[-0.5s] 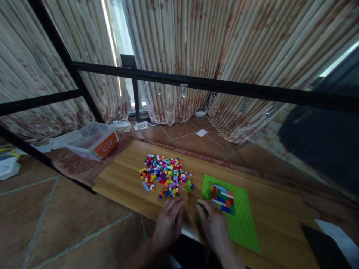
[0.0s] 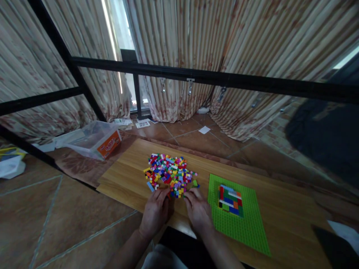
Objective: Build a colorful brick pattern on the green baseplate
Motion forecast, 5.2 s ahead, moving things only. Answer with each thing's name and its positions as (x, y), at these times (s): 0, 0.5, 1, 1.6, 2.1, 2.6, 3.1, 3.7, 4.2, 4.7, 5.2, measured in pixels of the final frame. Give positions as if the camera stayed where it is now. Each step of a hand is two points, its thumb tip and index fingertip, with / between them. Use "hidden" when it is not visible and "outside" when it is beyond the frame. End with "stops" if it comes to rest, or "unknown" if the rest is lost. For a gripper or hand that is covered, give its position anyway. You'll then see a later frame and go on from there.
small white brick: hidden (202, 200) (223, 186) (222, 185) (222, 185) (221, 185) hidden hidden hidden hidden hidden
small pale pink brick: hidden hidden hidden hidden hidden hidden hidden (195, 174) (214, 183) (228, 190) (226, 186)
left hand: (166, 198)/(172, 191) (172, 192)/(178, 185) (175, 191)/(179, 186) stops
right hand: (187, 198)/(182, 196) (206, 201)/(201, 199) (229, 189)/(223, 187) (229, 188)/(225, 186) (226, 185)/(226, 184) (224, 185)/(222, 185) (226, 185)/(223, 185) (197, 174)/(194, 175) (214, 183)/(211, 183) (232, 191)/(226, 189) (229, 188)/(225, 186)

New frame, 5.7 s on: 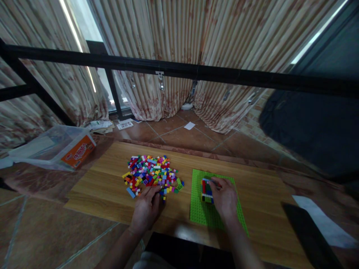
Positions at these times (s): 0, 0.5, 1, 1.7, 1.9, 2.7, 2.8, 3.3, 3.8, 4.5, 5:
small dark blue brick: (182, 183) (182, 183) (182, 183) (182, 184) (182, 186) (210, 182) (211, 183) (212, 183) (210, 181) (210, 181) hidden
right hand: (211, 180)/(211, 180) (209, 180)/(207, 181) (208, 181)/(205, 180) (184, 186)/(179, 185) (183, 187)/(181, 189) (214, 184)/(210, 182) (214, 184)/(209, 182) (214, 184)/(211, 182) (212, 179)/(210, 179) (212, 179)/(209, 180) (179, 195)/(175, 195)

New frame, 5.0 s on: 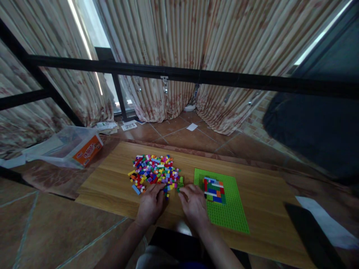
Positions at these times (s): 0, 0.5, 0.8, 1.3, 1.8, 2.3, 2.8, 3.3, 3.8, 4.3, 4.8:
small dark green brick: (178, 191) (182, 189) (214, 187) (213, 182) (217, 183) (214, 181) (212, 181) stops
right hand: (181, 192)/(178, 193) (185, 191)/(181, 191) (216, 189)/(212, 186) (216, 183)/(215, 185) (220, 181)/(218, 182) (216, 178)/(214, 179) (215, 179)/(213, 180) (187, 184)/(183, 178) (182, 189)/(178, 183) (170, 172)/(168, 169) (155, 161)/(156, 160)

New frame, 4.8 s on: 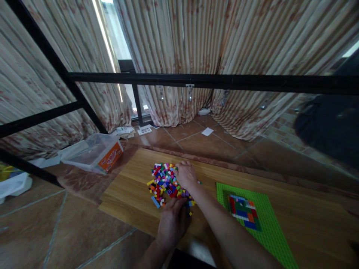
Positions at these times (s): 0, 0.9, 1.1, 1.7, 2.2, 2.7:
small cluster of joined yellow, green and blue bricks: hidden (190, 205) (193, 216) (192, 215) (193, 214) (192, 211)
small lime green brick: hidden hidden (198, 216) (197, 217) (211, 219) (254, 207)
left hand: (183, 207)/(189, 202) (185, 212)/(184, 196) (191, 220)/(196, 212) (191, 218)/(194, 214) (191, 216)/(192, 212) (191, 214)/(191, 209)
right hand: (175, 170)/(175, 169) (195, 208)/(188, 197) (199, 219)/(193, 207) (200, 219)/(195, 220) (217, 222)/(210, 218) (259, 210)/(254, 209)

